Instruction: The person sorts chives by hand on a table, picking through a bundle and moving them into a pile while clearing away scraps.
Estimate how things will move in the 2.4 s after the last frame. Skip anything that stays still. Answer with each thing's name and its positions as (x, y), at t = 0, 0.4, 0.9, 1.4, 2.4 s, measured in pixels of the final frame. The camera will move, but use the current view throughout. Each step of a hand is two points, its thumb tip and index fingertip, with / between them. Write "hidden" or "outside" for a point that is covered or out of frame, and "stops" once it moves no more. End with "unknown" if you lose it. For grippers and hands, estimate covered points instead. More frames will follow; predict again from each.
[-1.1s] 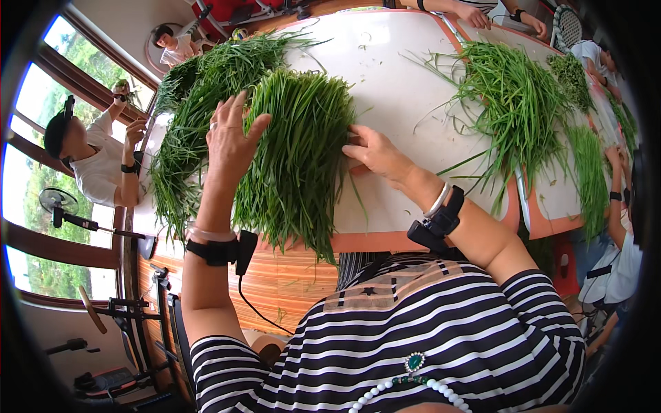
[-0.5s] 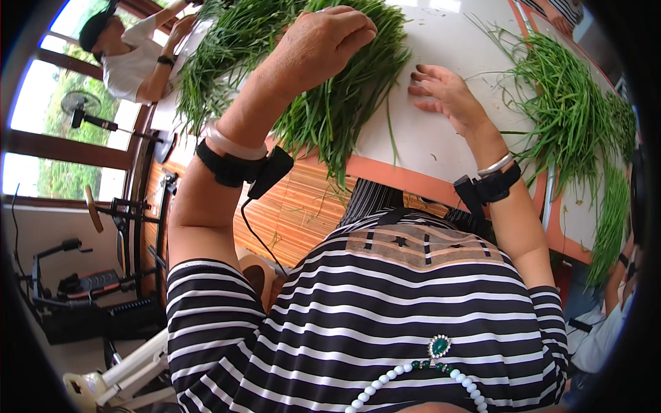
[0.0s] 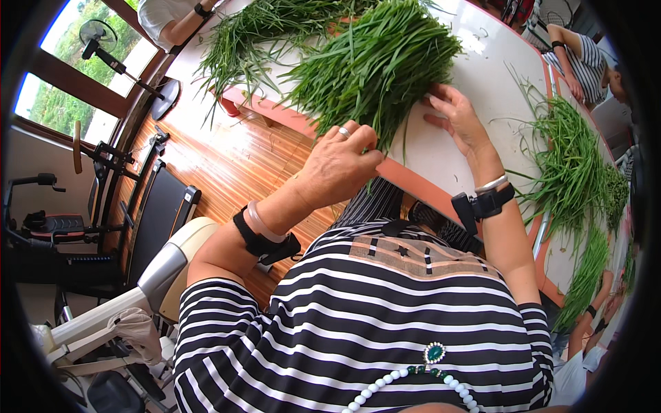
left hand: (372, 170)/(373, 160) (409, 196)/(413, 184) (413, 166)/(419, 154) (465, 195)/(477, 185) (523, 210)/(540, 200)
right hand: (432, 95)/(426, 83) (433, 100)/(429, 85) (449, 159)/(443, 149) (483, 218)/(486, 201) (481, 302)/(483, 294)

